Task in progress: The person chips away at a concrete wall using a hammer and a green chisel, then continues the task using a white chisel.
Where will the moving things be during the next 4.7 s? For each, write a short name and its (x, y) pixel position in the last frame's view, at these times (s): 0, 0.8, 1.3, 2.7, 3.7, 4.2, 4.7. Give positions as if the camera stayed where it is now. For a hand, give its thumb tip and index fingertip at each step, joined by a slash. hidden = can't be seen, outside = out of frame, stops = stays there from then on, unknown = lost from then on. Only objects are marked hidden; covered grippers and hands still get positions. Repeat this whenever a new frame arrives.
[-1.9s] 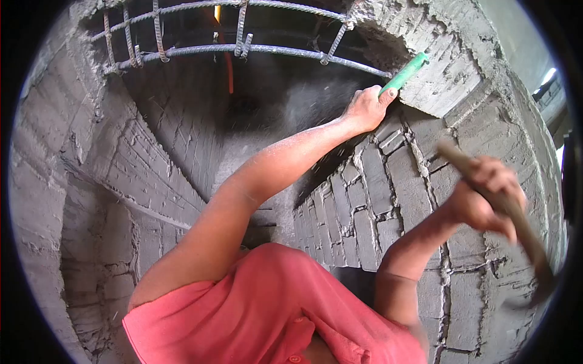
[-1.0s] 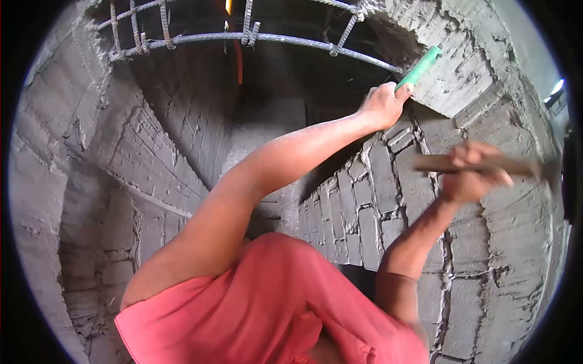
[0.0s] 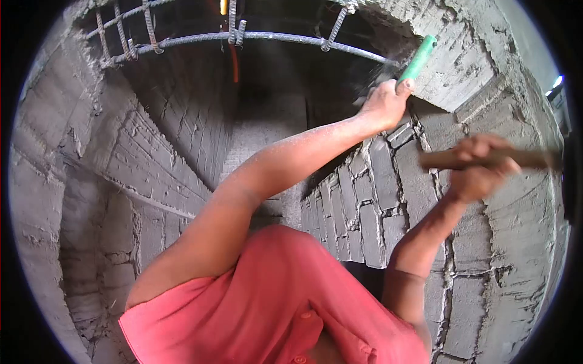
claw hammer with wooden handle: (510, 159) (483, 213) (437, 149) (467, 207) (507, 243) (523, 269) (527, 250)
green-handled chisel: (414, 64) (404, 70) stops
left hand: (411, 77)/(394, 94) (396, 84)/(373, 83) (394, 81)/(369, 80) (392, 79)/(374, 90) (397, 78)/(379, 91) (394, 79)/(379, 90) (392, 79)/(377, 91)
right hand: (515, 163)/(495, 141) (481, 246)/(485, 194) (430, 156)/(405, 134) (455, 241)/(462, 171) (482, 297)/(516, 211) (484, 330)/(534, 268) (498, 313)/(530, 241)

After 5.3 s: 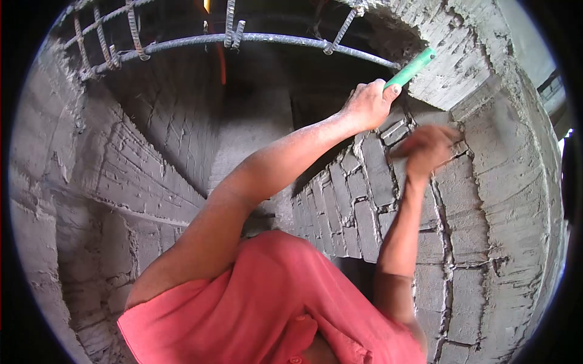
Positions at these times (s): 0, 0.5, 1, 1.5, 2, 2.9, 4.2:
claw hammer with wooden handle: (451, 135) (498, 231) (522, 231) (532, 238) (543, 248) (492, 137) (411, 220)
green-handled chisel: (408, 72) (401, 72) (406, 71) (407, 70) (405, 69) (400, 65) (383, 71)
left hand: (399, 85)/(380, 96) (389, 82)/(372, 92) (398, 84)/(381, 99) (398, 83)/(381, 98) (398, 82)/(380, 97) (392, 77)/(374, 90) (378, 85)/(363, 83)
right hand: (450, 161)/(437, 142) (484, 257)/(492, 198) (510, 246)/(512, 178) (517, 265)/(526, 194) (522, 287)/(543, 217) (481, 154)/(457, 138) (391, 219)/(377, 203)

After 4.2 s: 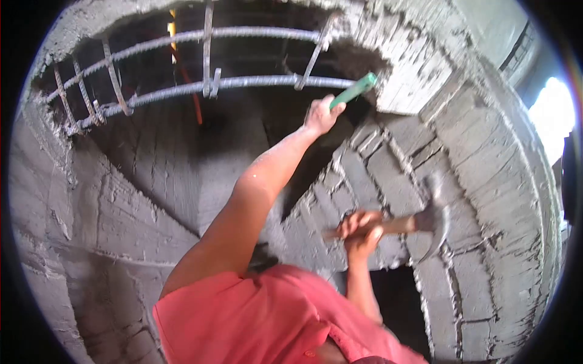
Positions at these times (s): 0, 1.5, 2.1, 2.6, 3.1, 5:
claw hammer with wooden handle: (398, 226) (386, 141) (436, 150) (453, 180) (397, 134) (381, 197)
green-handled chisel: (351, 93) (349, 92) (351, 95) (369, 97) (371, 92) (354, 105)
left hand: (347, 108)/(333, 107) (345, 106)/(331, 110) (351, 111)/(338, 121) (367, 113)/(352, 121) (371, 107)/(359, 119) (345, 118)/(341, 132)
right hand: (380, 229)/(364, 217) (380, 147)/(373, 153) (418, 160)/(405, 147) (449, 193)/(433, 164) (400, 142)/(392, 149) (355, 165)/(361, 168)

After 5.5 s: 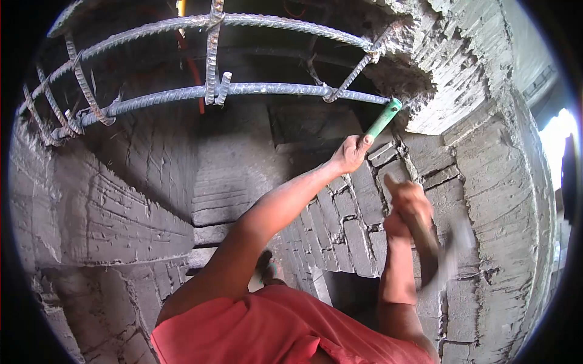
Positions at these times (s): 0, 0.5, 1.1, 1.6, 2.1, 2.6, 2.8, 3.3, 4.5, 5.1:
claw hammer with wooden handle: (422, 235) (400, 150) (439, 219) (426, 161) (406, 138) (377, 214) (412, 214) (416, 244) (520, 299) (467, 170)
green-handled chisel: (382, 121) (380, 124) (383, 116) (382, 108) (381, 116) (380, 127) (395, 132) (445, 67) (466, 82) (459, 80)
left hand: (371, 136)/(360, 151) (373, 135)/(359, 148) (378, 137)/(362, 139) (381, 127)/(364, 136) (384, 131)/(364, 137) (380, 158)/(351, 150) (394, 168)/(362, 149) (441, 91)/(375, 60) (460, 85)/(411, 38) (450, 86)/(397, 43)
right hand: (399, 206)/(398, 194) (397, 162)/(393, 174) (428, 234)/(414, 197) (402, 166)/(400, 158) (401, 153)/(396, 160) (377, 226)/(361, 216) (412, 223)/(396, 210) (411, 259)/(395, 238) (518, 289)/(520, 264) (450, 175)/(441, 178)

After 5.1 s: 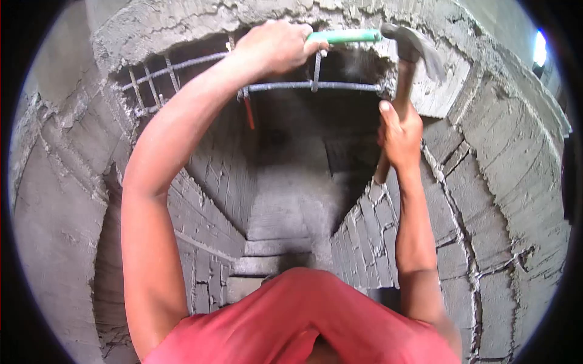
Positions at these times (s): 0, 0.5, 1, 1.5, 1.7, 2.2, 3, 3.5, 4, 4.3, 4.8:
claw hammer with wooden handle: (402, 96) (397, 104) (390, 95) (429, 89) (395, 123) (419, 158) (394, 90) (394, 91) (369, 87) (500, 128) (383, 189)
green-handled chisel: (343, 36) (343, 40) (339, 41) (340, 40) (346, 82) (317, 29) (325, 28) (320, 30) (315, 36) (309, 39) (323, 89)
left hand: (325, 42)/(299, 39) (328, 44)/(301, 37) (328, 45)/(303, 40) (323, 46)/(298, 46) (328, 92)/(304, 88) (293, 34)/(272, 40) (302, 33)/(280, 29) (300, 34)/(278, 33) (295, 33)/(278, 31) (289, 42)/(270, 44) (314, 111)/(298, 112)
right hand: (382, 101)/(382, 109) (381, 106)/(380, 120) (376, 101)/(377, 112) (401, 86)/(396, 97) (377, 130)/(376, 143) (408, 168)/(390, 155) (385, 94)/(378, 104) (381, 95)/(380, 100) (360, 94)/(363, 103) (492, 122)/(479, 106) (379, 206)/(367, 199)

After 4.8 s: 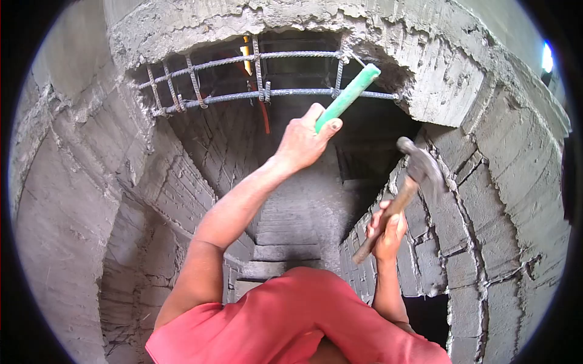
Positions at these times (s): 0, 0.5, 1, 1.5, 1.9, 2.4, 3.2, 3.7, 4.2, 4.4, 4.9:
claw hammer with wooden handle: (403, 197) (454, 183) (405, 117) (402, 111) (442, 184) (512, 206) (409, 105) (407, 105) (408, 107) (497, 144) (484, 131)
green-handled chisel: (347, 96) (359, 87) (367, 81) (369, 79) (349, 116) (371, 79) (372, 74) stops
left hand: (339, 119)/(322, 119) (355, 105)/(337, 112) (367, 101)/(348, 111) (370, 103)/(351, 114) (344, 130)/(328, 128) (370, 100)/(357, 111) (371, 95)/(362, 109) (371, 93)/(364, 108) (368, 95)/(361, 109) (368, 96)/(361, 112) (371, 92)/(366, 113)
right hand: (399, 213)/(386, 207) (461, 197)/(442, 173) (407, 122)/(393, 125) (403, 119)/(396, 124) (439, 193)/(423, 185) (526, 268)/(534, 201) (398, 109)/(392, 122) (396, 107)/(388, 118) (401, 110)/(391, 128) (521, 169)/(490, 133) (499, 130)/(473, 116)

